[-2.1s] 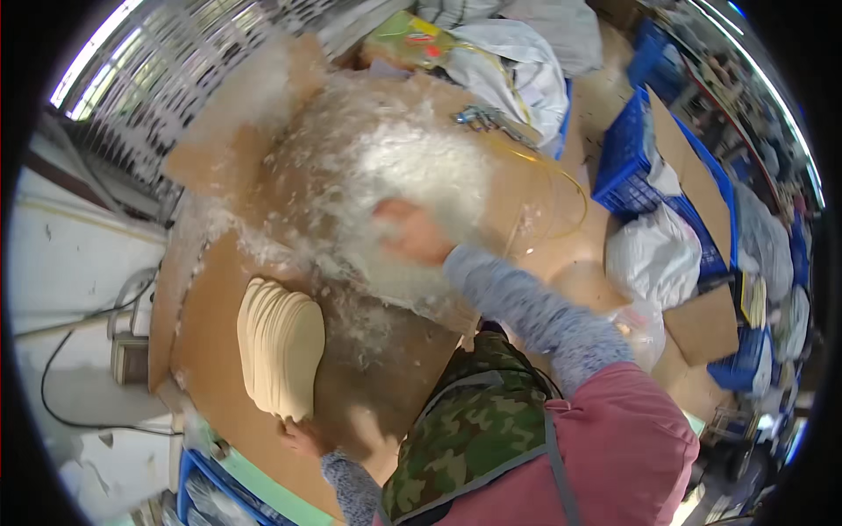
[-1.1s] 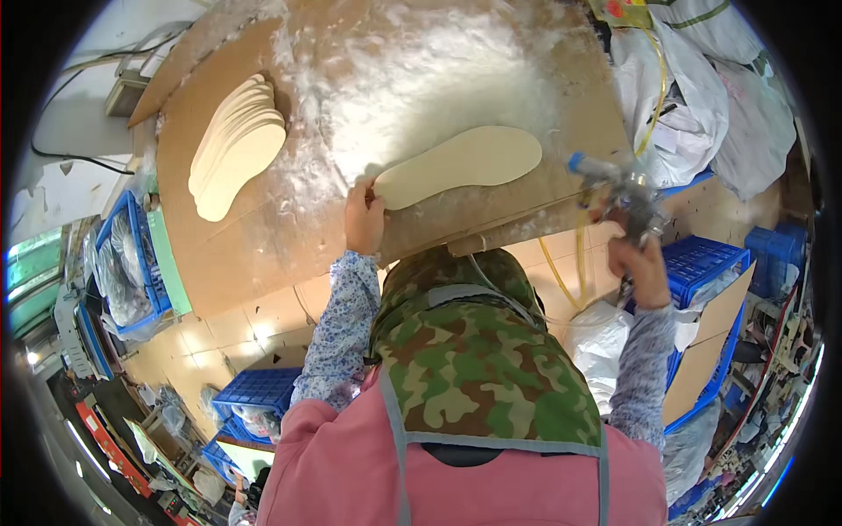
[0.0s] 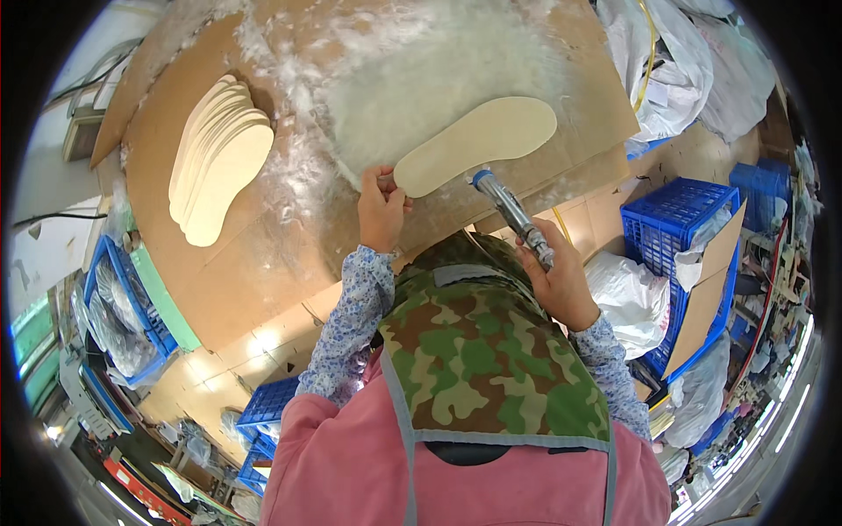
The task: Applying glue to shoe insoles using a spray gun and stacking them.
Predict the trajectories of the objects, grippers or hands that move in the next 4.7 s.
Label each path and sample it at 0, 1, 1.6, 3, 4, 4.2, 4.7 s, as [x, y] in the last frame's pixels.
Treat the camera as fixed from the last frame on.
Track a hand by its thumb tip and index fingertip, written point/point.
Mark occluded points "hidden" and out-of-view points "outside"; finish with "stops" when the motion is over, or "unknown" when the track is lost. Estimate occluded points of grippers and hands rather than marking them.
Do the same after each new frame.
metal spray gun with blue nozzle: [513, 214] [567, 213] [578, 211] [539, 232] [505, 253] [553, 222] [611, 218]
right hand: [524, 258]/[526, 225] [563, 251]/[574, 228] [573, 245]/[580, 227] [541, 268]/[547, 246] [525, 289]/[526, 257] [552, 262]/[558, 237] [596, 246]/[603, 235]

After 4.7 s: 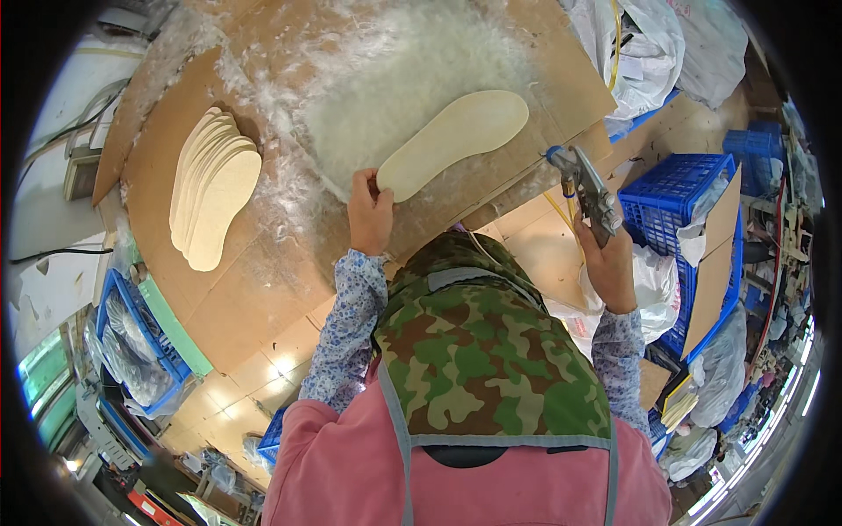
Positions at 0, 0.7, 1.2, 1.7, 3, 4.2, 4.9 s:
metal spray gun with blue nozzle: [588, 191] [620, 199] [548, 175] [562, 197] [478, 226] [525, 208] [552, 213]
beige insole: [453, 138] [304, 179] [221, 312] [207, 315] stops
beige insole: [222, 208] [222, 208] [222, 208] [240, 191] [455, 142] stops
left hand: [387, 191]/[380, 175] [273, 280]/[245, 257] [248, 367]/[234, 374] [220, 249]/[203, 257] [377, 198]/[367, 176] [384, 196]/[374, 174] [384, 195]/[374, 175]
right hand: [580, 223]/[586, 211] [609, 241]/[607, 212] [555, 221]/[550, 194] [559, 243]/[560, 216] [500, 259]/[496, 232] [534, 245]/[539, 219] [555, 246]/[562, 225]

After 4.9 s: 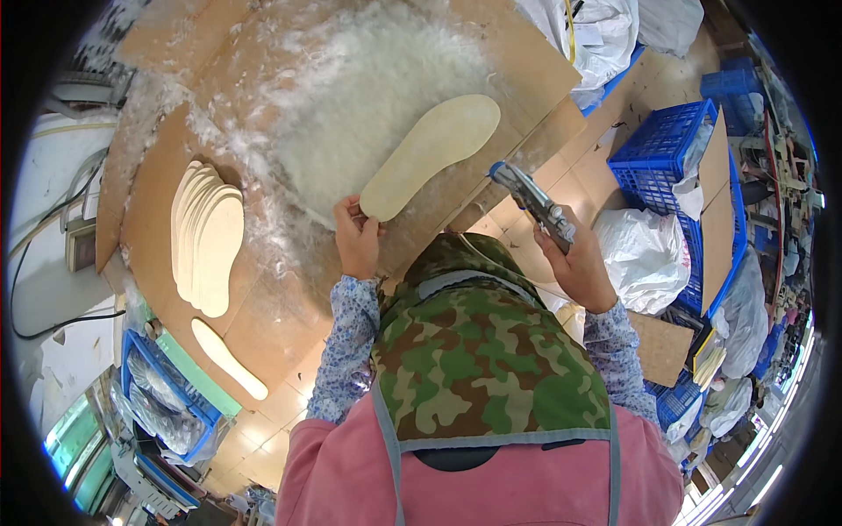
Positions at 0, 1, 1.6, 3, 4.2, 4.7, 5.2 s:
metal spray gun with blue nozzle: [533, 203] [536, 212] [582, 168] [495, 193] [541, 187] [500, 213] [478, 211]
beige insole: [430, 150] [430, 149] [296, 234] [229, 353] stops
beige insole: [218, 254] [218, 254] [218, 254] [211, 253] [191, 215] [417, 136] [415, 138]
left hand: [371, 216]/[358, 197] [376, 216]/[360, 196] [279, 300]/[255, 268] [220, 293]/[200, 298] [167, 282]/[163, 264] [367, 206]/[355, 187] [372, 216]/[356, 194]
right hand: [542, 234]/[546, 212] [545, 247]/[545, 225] [586, 210]/[584, 187] [503, 233]/[511, 228] [543, 219]/[544, 207] [520, 248]/[512, 216] [502, 243]/[495, 215]

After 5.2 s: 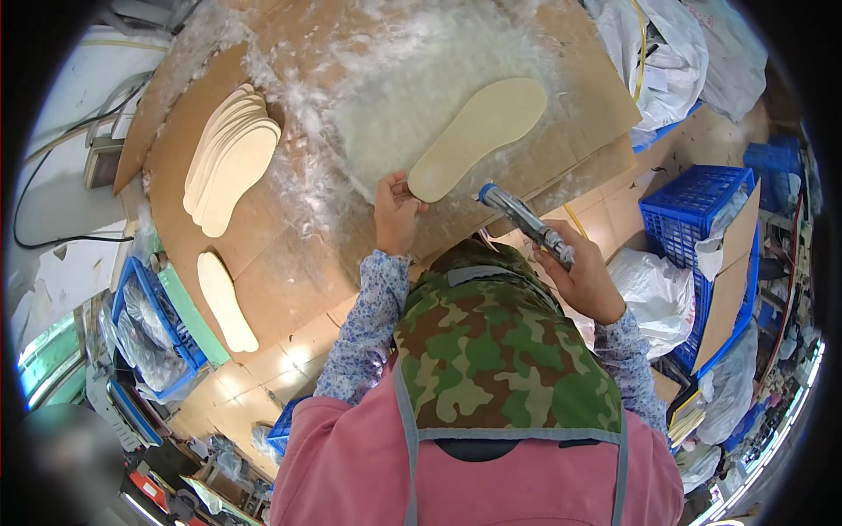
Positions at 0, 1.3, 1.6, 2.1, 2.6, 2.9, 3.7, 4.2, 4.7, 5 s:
metal spray gun with blue nozzle: [525, 221] [553, 213] [565, 198] [601, 189] [529, 246] [566, 196] [617, 176] [586, 173] [600, 202] [597, 206]
beige insole: [478, 134] [479, 133] [476, 133] [478, 133] [477, 132] [478, 133] [263, 262] [250, 301] [236, 302] [236, 302]
beige insole: [237, 178] [237, 178] [237, 178] [237, 178] [237, 178] [237, 178] [237, 178] [237, 178] [255, 162] [216, 172]
left hand: [413, 199]/[402, 174] [417, 198]/[408, 174] [416, 198]/[407, 175] [417, 198]/[405, 174] [419, 194]/[407, 173] [419, 195]/[408, 172] [273, 328]/[240, 309] [274, 362]/[260, 361] [233, 219]/[206, 221] [204, 221]/[193, 198]
right hand: [540, 258]/[540, 230] [563, 248]/[566, 228] [570, 232]/[576, 212] [599, 218]/[604, 203] [548, 277]/[547, 249] [572, 231]/[578, 207] [618, 221]/[616, 203] [593, 219]/[590, 206] [596, 239]/[598, 222] [590, 241]/[591, 227]

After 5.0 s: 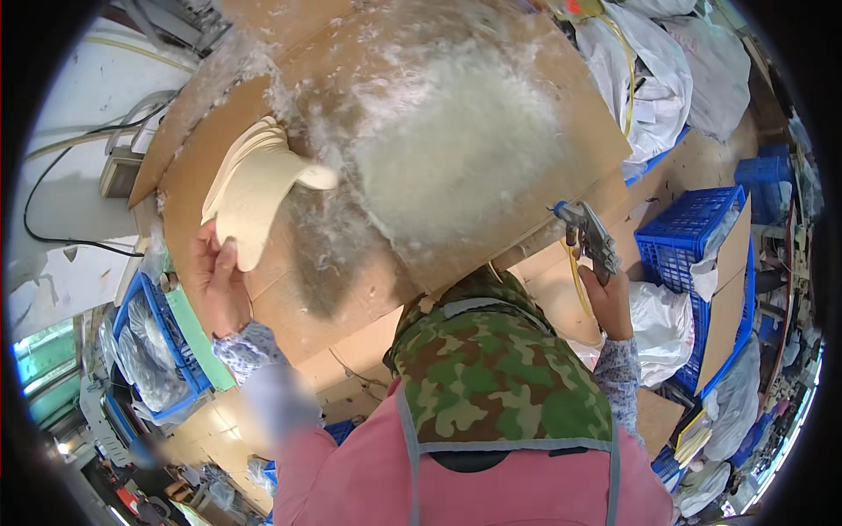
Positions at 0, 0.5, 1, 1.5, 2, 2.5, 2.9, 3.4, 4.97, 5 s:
metal spray gun with blue nozzle: [589, 237] [548, 245] [535, 234] [574, 199] [589, 200] [546, 247] [575, 218] [564, 242] [582, 210] [573, 209]
beige insole: [261, 195] [481, 170] [482, 171] [483, 169] [481, 171] [482, 171] [481, 170] [481, 171] [269, 270] [256, 284]
left hand: [232, 242]/[223, 219] [427, 222]/[415, 203] [427, 228]/[413, 209] [429, 230]/[417, 205] [427, 230]/[417, 207] [429, 229]/[421, 207] [429, 229]/[420, 205] [429, 228]/[420, 206] [267, 358]/[244, 336] [256, 372]/[234, 354]
right hand: [584, 269]/[585, 257] [557, 282]/[557, 257] [548, 263]/[547, 242] [575, 229]/[580, 214] [590, 227]/[595, 213] [558, 277]/[560, 257] [576, 249]/[579, 236] [571, 270]/[575, 253] [584, 247]/[580, 226] [578, 245]/[574, 225]

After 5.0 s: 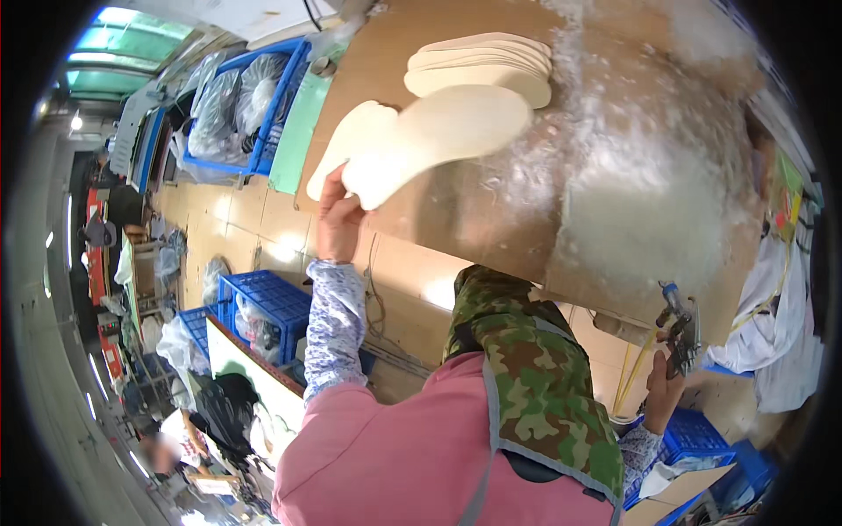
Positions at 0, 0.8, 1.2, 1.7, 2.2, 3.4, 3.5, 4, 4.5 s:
metal spray gun with blue nozzle: [679, 329] [637, 301] [653, 343] [653, 317] [656, 329] [655, 334] [644, 323] [654, 314] [688, 325]
beige insole: [435, 135] [375, 163] stops
beige insole: [478, 78] [478, 78] [478, 78] [478, 78] [482, 89] [645, 242] stops
left hand: [356, 196]/[352, 163] [625, 278]/[651, 257] [657, 328]/[675, 326] [651, 319]/[673, 308] [419, 92]/[406, 75] [581, 227]/[582, 209] [581, 230]/[584, 211] stops
right hand: [661, 354]/[668, 339] [622, 328]/[626, 319] [625, 347]/[632, 341] [627, 333]/[632, 321] [638, 357]/[642, 342] [641, 364]/[650, 347] [633, 352]/[645, 332] [643, 339]/[654, 327] [672, 343]/[681, 337]

